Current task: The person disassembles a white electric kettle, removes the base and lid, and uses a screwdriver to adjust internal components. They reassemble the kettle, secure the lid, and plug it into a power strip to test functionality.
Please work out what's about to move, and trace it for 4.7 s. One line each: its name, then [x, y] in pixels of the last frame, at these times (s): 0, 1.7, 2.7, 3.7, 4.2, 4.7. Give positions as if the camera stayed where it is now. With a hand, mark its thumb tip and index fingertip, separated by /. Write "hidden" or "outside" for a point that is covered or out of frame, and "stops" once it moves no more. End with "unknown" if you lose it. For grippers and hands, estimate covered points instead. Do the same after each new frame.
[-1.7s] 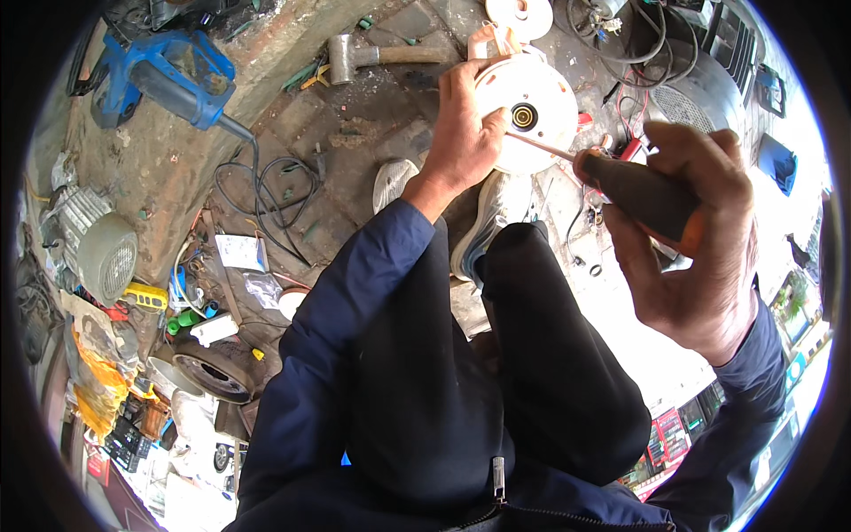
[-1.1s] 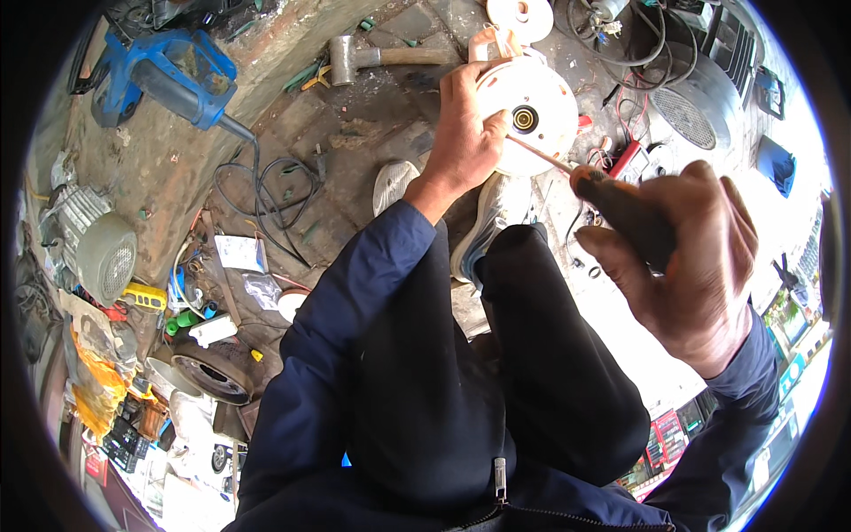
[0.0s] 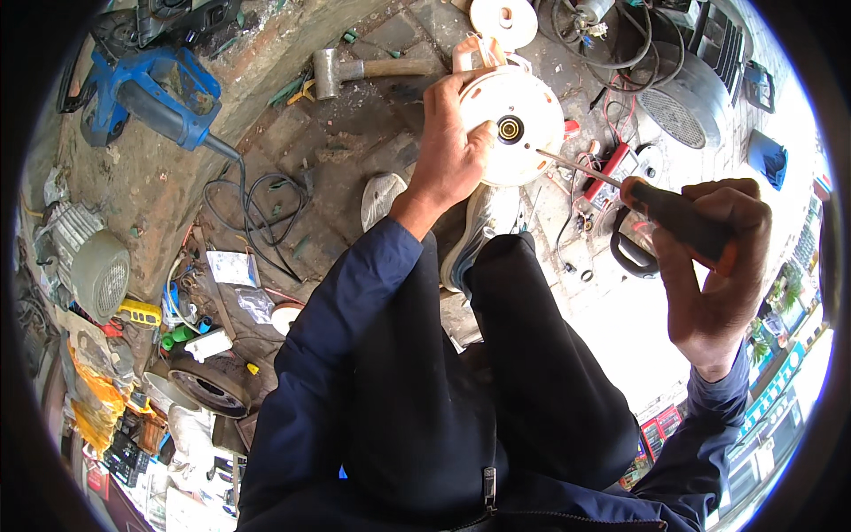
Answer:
black and orange screwdriver: [636, 194] [611, 193] [621, 191] [629, 188] [620, 197] [621, 191]
right hand: [667, 230]/[701, 202] [643, 231]/[638, 215] [633, 222]/[675, 196] [655, 207]/[687, 181] [640, 222]/[675, 191] [646, 222]/[685, 178]

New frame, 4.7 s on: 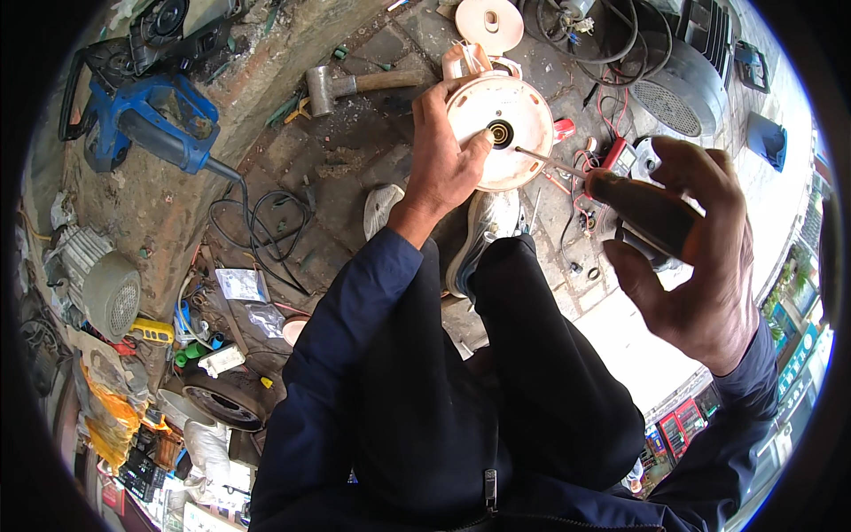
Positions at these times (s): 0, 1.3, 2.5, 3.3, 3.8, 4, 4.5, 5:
black and orange screwdriver: [606, 188] [604, 193] [608, 150] [593, 153] [656, 169] [630, 224] [532, 255] [552, 244]
right hand: [636, 217]/[669, 169] [636, 232]/[651, 155] [645, 186]/[675, 149] [635, 188]/[648, 151] [696, 222]/[721, 197] [646, 258]/[647, 253] [525, 281]/[534, 275] [531, 168]/[549, 140]

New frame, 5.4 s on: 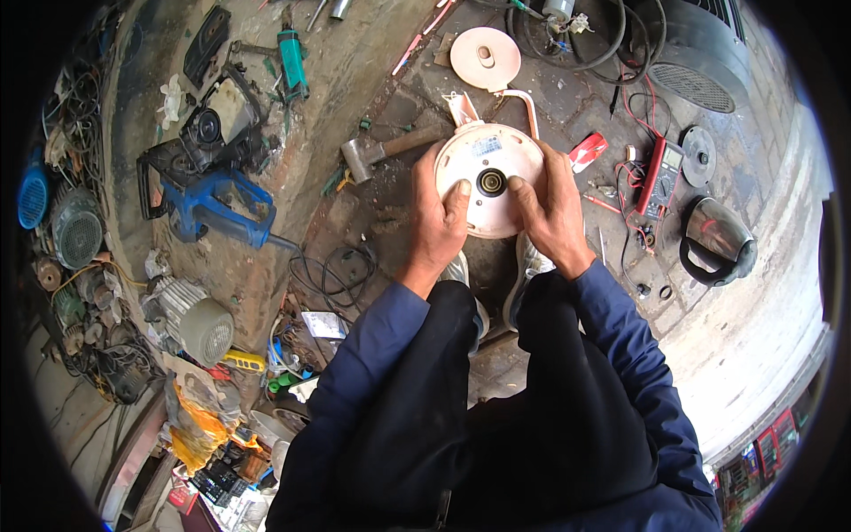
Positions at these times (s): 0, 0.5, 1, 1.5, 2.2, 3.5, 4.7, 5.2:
pale pink-white electric kettle body: [489, 178] [489, 177] [487, 182] [479, 208] [450, 151] [462, 149] [458, 147] [454, 155]
left hand: [466, 181]/[445, 144] [467, 180]/[444, 145] [429, 133]/[445, 129] [418, 185]/[444, 180] [437, 194]/[473, 183] [466, 171]/[484, 161] [457, 142]/[470, 138] [459, 159]/[467, 154]
right hand: [514, 181]/[533, 141] [513, 176]/[535, 139] [512, 188]/[536, 147] [511, 272]/[521, 222] [511, 225]/[499, 184] [489, 203]/[496, 166] [492, 195]/[493, 180] [496, 211]/[494, 196]

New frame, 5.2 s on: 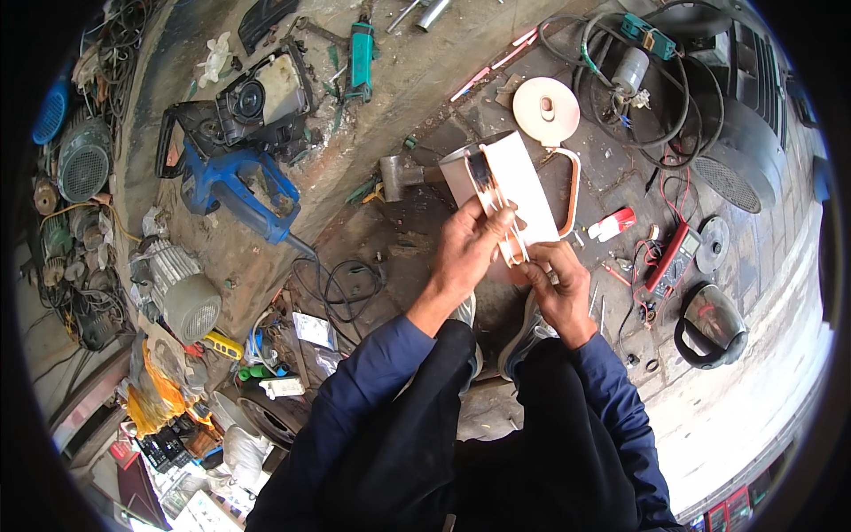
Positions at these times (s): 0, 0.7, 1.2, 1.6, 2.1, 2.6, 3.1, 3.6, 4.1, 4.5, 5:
pale pink-white electric kettle body: [500, 202] [505, 206] [517, 233] [526, 240] [518, 236] [517, 236] [521, 235] [526, 238] [527, 244] [518, 241] [516, 235]
round pale pink kettle lid: [545, 110] [545, 110] [545, 110] [545, 110] [545, 110] [545, 110] [545, 110] [545, 107] [532, 169] [530, 192] [530, 185]
curved pink kettle handle cover: [574, 190] [574, 190] [577, 180] [587, 184] [590, 187] [591, 180] stops
left hand: [507, 209]/[513, 204] [541, 270]/[541, 253] [541, 323]/[542, 309] [544, 330]/[544, 318] [539, 332]/[542, 313] [538, 332]/[542, 313] [539, 331]/[540, 315] [537, 335]/[535, 325] [545, 334]/[529, 328] [551, 320]/[537, 312] [558, 311]/[539, 302]
right hand: [525, 266]/[527, 252] [589, 259]/[591, 242] [579, 182]/[591, 173] [588, 173]/[588, 169] [596, 169]/[603, 173] [595, 174]/[605, 171] [552, 132]/[571, 84] [536, 136]/[550, 73] [523, 207]/[537, 129] [518, 227]/[537, 152] [517, 219]/[543, 154]

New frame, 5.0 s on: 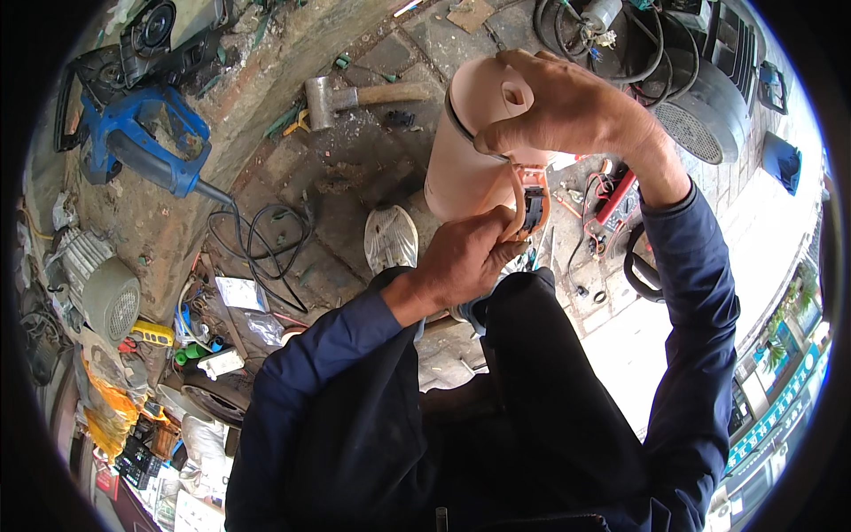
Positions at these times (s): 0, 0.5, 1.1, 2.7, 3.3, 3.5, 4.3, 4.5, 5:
pale pink-white electric kettle body: [477, 160] [476, 161] [474, 153] [482, 157] [478, 146] [473, 138] [484, 173] stops
round pale pink kettle lid: [500, 102] [484, 105] [472, 99] [447, 116] [450, 105] [447, 103] [462, 156] stops
left hand: [530, 245]/[507, 235] [523, 244]/[514, 224] [526, 248]/[507, 219] [457, 184]/[435, 85] [452, 172]/[445, 66] [460, 169]/[444, 68] [483, 189]/[454, 97] [491, 197]/[455, 97] [489, 185]/[456, 103]
right hand: [487, 139]/[511, 73] [471, 149]/[494, 73] [463, 146]/[482, 75] [505, 213]/[510, 184] [497, 205]/[504, 177] [493, 207]/[503, 183] [504, 283]/[508, 239] [513, 275]/[513, 238] [564, 145]/[557, 154]

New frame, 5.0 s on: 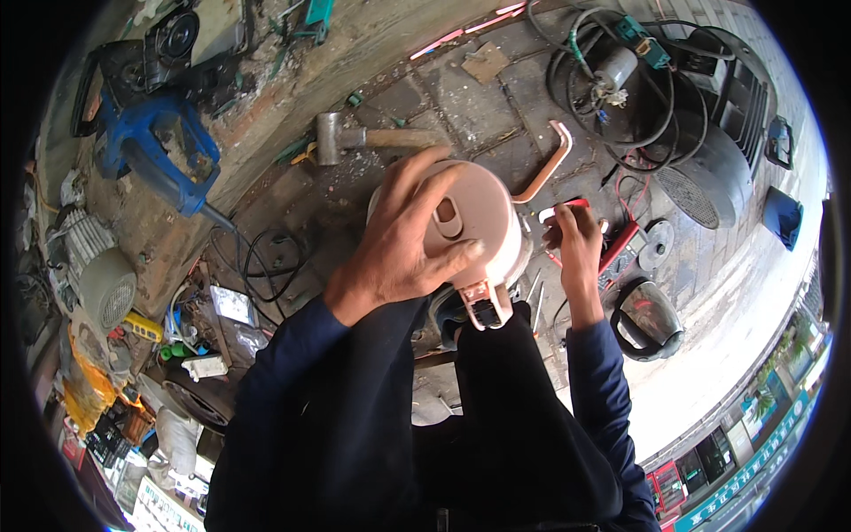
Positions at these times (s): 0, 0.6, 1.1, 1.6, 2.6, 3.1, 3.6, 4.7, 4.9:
pale pink-white electric kettle body: [476, 237] [475, 238] [479, 236] [480, 222] [487, 222] stops
round pale pink kettle lid: [460, 219] [444, 224] [443, 222] [447, 207] [481, 199] stops
curved pink kettle handle cover: [551, 165] [558, 190] [578, 231] [582, 252] [591, 271] [584, 273] [561, 274] [552, 276] [547, 278]
left hand: [477, 249]/[456, 163] [435, 306]/[459, 174] [435, 292]/[454, 169] [453, 276]/[447, 154] [496, 267]/[482, 149] [494, 267]/[482, 149] [498, 266]/[485, 148] stops
right hand: [560, 205]/[554, 212] [557, 180]/[550, 170] [572, 209]/[545, 173] [592, 203]/[554, 189] [594, 274]/[581, 226] [586, 283]/[575, 234] [539, 298]/[568, 245] [538, 304]/[563, 249] [536, 306]/[558, 253]

